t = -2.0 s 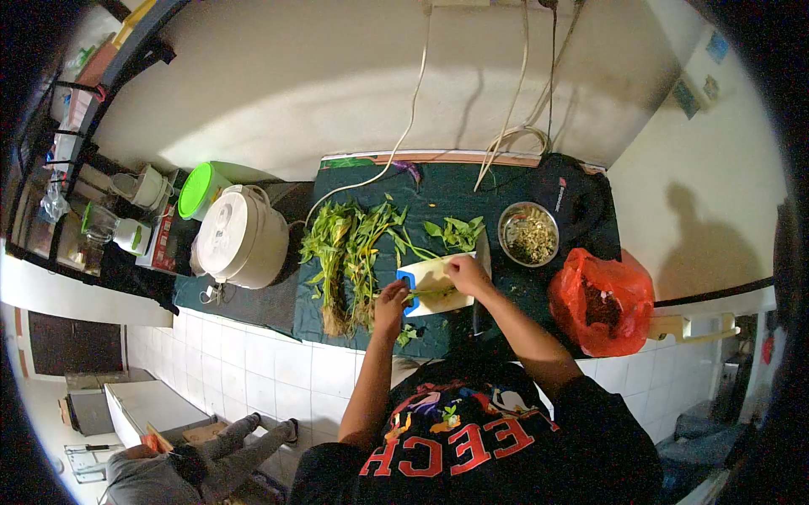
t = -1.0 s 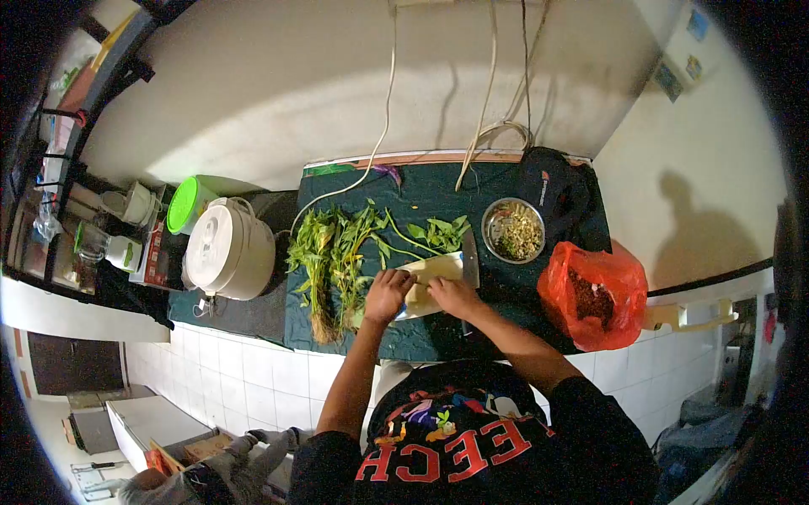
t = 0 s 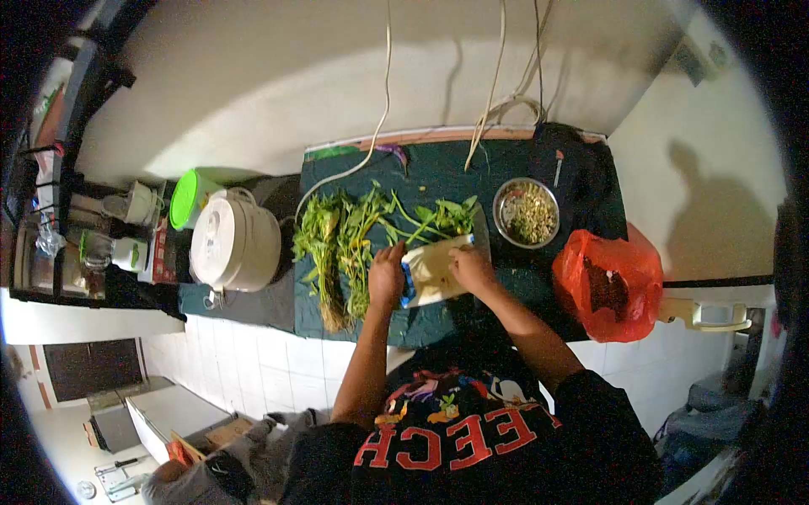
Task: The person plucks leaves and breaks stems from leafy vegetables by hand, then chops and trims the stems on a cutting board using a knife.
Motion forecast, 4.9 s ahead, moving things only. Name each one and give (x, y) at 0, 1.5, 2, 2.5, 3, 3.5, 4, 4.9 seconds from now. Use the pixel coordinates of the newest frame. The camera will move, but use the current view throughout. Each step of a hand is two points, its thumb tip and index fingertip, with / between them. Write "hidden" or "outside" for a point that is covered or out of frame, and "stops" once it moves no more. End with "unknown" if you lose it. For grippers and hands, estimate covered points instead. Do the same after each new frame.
thick green water spinach stalk: (411, 242) (429, 250) (405, 241) (404, 247) (405, 252) (393, 257) (404, 254) (394, 261)
left hand: (399, 260)/(402, 244) (423, 270)/(420, 256) (397, 262)/(396, 248) (405, 255)/(414, 248) (412, 261)/(412, 255) (392, 266)/(394, 249) (401, 266)/(407, 254) (398, 276)/(400, 261)
right hand: (455, 262)/(453, 252) (435, 257)/(435, 255) (462, 219)/(461, 214) (412, 267)/(415, 256) (422, 265)/(424, 258) (449, 214)/(453, 208) (413, 276)/(415, 266) (448, 219)/(445, 208)

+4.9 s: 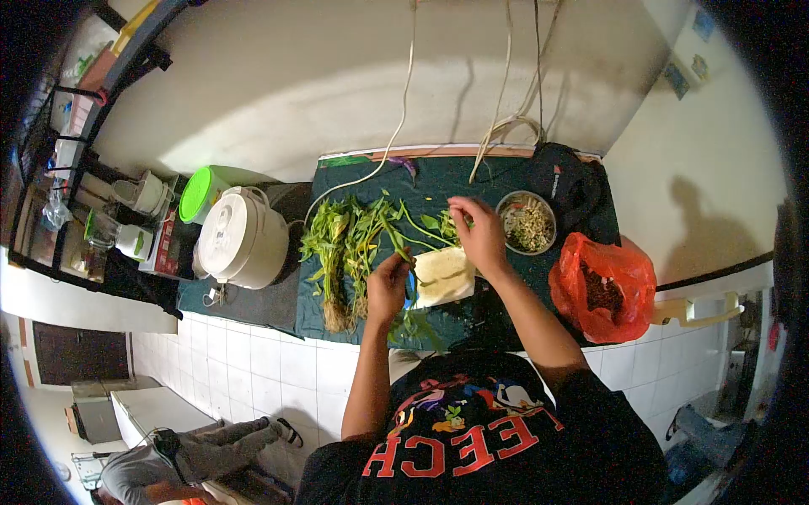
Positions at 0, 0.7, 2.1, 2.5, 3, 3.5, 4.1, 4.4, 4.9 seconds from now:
thick green water spinach stalk: (403, 252) (419, 251) (438, 253) (398, 245) (390, 242) (414, 243) (418, 228) (429, 232) (418, 224)
left hand: (406, 267)/(408, 253) (431, 272)/(426, 261) (430, 273)/(425, 266) (423, 268)/(420, 265) (413, 258)/(414, 256) (431, 268)/(422, 262) (419, 261)/(416, 255) (425, 266)/(422, 259) (417, 262)/(411, 255)
right hand: (456, 212)/(454, 201) (435, 281)/(435, 277) (434, 283)/(440, 283) (458, 245)/(458, 240) (431, 277)/(430, 271) (437, 279)/(440, 277) (441, 245)/(441, 235) (432, 274)/(433, 272) (459, 236)/(461, 231)

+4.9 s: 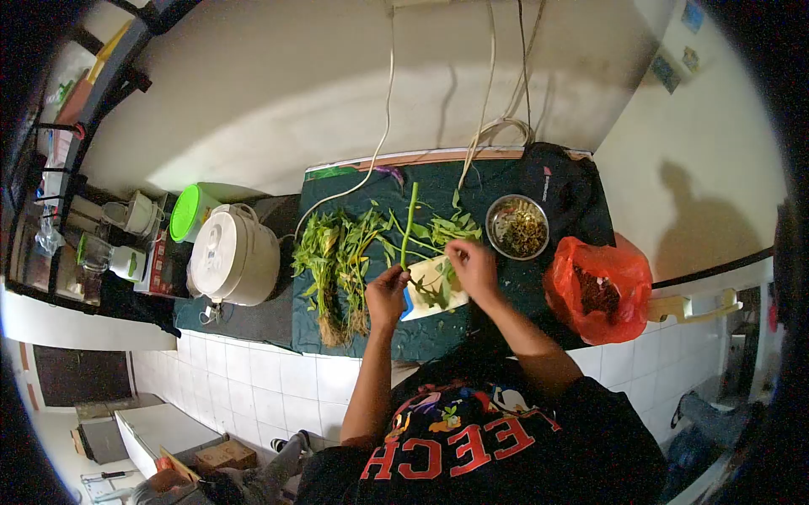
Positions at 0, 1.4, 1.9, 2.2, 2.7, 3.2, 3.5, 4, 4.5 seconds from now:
thick green water spinach stalk: (407, 237) (361, 272) (373, 272) (404, 267) (405, 266) (396, 248) (385, 248) (386, 247) (394, 243)
left hand: (409, 276)/(402, 269) (391, 281)/(392, 270) (398, 281)/(400, 268) (424, 289)/(417, 277) (430, 300)/(421, 287) (414, 299)/(408, 286) (416, 296)/(412, 285) stops
right hand: (450, 249)/(451, 243) (458, 255)/(457, 251) (430, 303)/(430, 299) (436, 301)/(436, 298) (435, 304)/(440, 304) (452, 238)/(453, 232) (437, 249)/(435, 231) (439, 302)/(437, 299) (443, 301)/(442, 294)

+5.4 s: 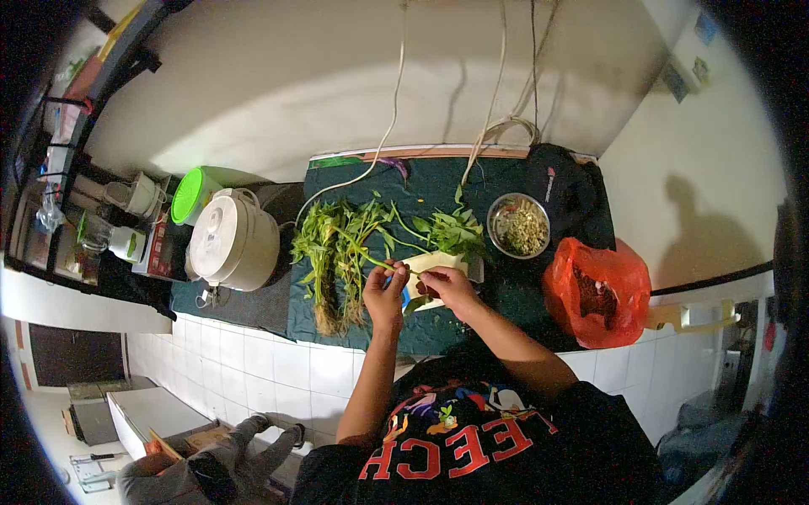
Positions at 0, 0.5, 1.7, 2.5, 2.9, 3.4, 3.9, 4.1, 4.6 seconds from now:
thick green water spinach stalk: (372, 258) (369, 262) (422, 281) (423, 282) (425, 277) (418, 266) (425, 283) (425, 283) (406, 289)
black-handled kitchen knife: (477, 275) (477, 275) (477, 275) (477, 275) (477, 275) (474, 267) (460, 291) (453, 301) (458, 317)
left hand: (400, 270)/(395, 264) (401, 279)/(396, 272) (401, 323)/(400, 313) (399, 321)/(398, 313) (400, 316)/(401, 307) (402, 290)/(397, 272) (402, 298)/(408, 293) (415, 292)/(418, 286) (443, 284)/(441, 276)
right hand: (423, 276)/(419, 278) (437, 295)/(438, 293) (451, 243)/(444, 239) (452, 240)/(452, 229) (461, 243)/(462, 231) (463, 292)/(481, 281) (463, 316)/(477, 310) (462, 325)/(474, 320) (468, 349)/(480, 341)

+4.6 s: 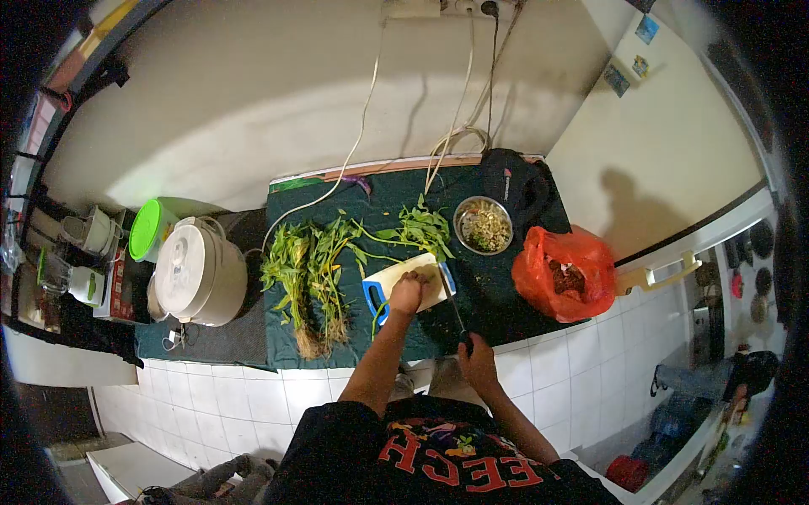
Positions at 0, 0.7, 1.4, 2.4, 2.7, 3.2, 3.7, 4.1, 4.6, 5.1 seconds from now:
thick green water spinach stalk: (389, 298) (409, 282) (408, 288) (402, 296) (410, 286) (407, 290) (412, 290) (413, 286) (418, 285) (405, 286)
black-handled kitchen knife: (454, 311) (444, 305) (428, 312) (424, 304) (435, 316) (433, 322) (433, 321) (428, 322) (430, 321) (443, 317)
left hand: (425, 287)/(422, 281) (403, 271)/(399, 268) (400, 295)/(404, 291) (390, 315)/(398, 302) (410, 300)/(413, 288) (399, 308)/(396, 299) (401, 310)/(402, 301) (403, 305)/(404, 299) (404, 306)/(405, 296) (393, 300)/(390, 290)
right hand: (462, 343)/(470, 334) (452, 340)/(461, 336) (436, 344)/(445, 338) (431, 332)/(443, 331) (440, 352)/(452, 349) (442, 358)/(455, 355) (439, 351)/(451, 348) (435, 352)/(447, 350) (437, 349)/(447, 348) (449, 348)/(462, 343)

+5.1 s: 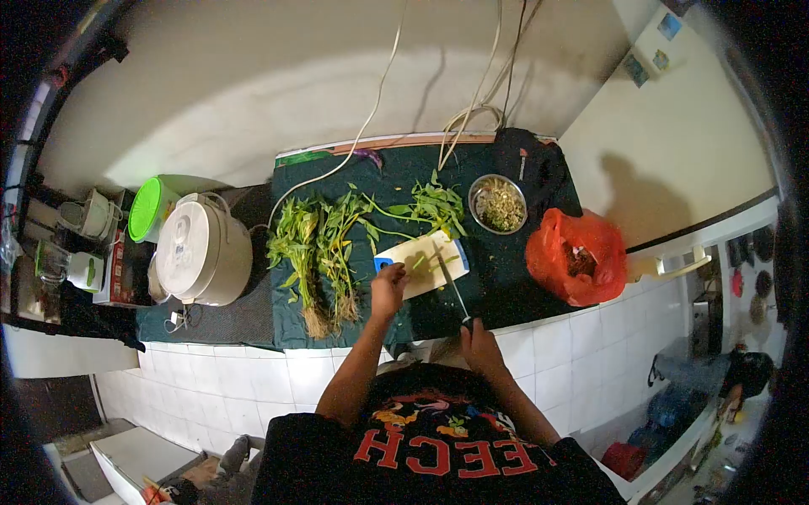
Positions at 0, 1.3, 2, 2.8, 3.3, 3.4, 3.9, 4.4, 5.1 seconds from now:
black-handled kitchen knife: (458, 297) (504, 299) (483, 313) (481, 323) (489, 315) (489, 313) (467, 300) (457, 292) (515, 286)
thin bare green stem: (393, 234) (393, 234) (393, 234) (396, 234) (445, 254) (451, 267) (445, 271) (440, 272) (456, 259)
left hand: (405, 278)/(402, 267) (435, 260)/(430, 257) (425, 268)/(419, 254) (387, 234)/(390, 224) (439, 264)/(439, 257) (445, 276)/(445, 268) (428, 291)/(426, 274) (422, 288)/(426, 276) (461, 266)/(460, 261)
right hand: (463, 328)/(475, 324) (513, 340)/(522, 340) (497, 353)/(505, 354) (495, 366)/(503, 368) (499, 357)/(506, 359) (498, 354)/(506, 356) (473, 332)/(484, 328) (466, 320)/(476, 318) (519, 321)/(527, 322)

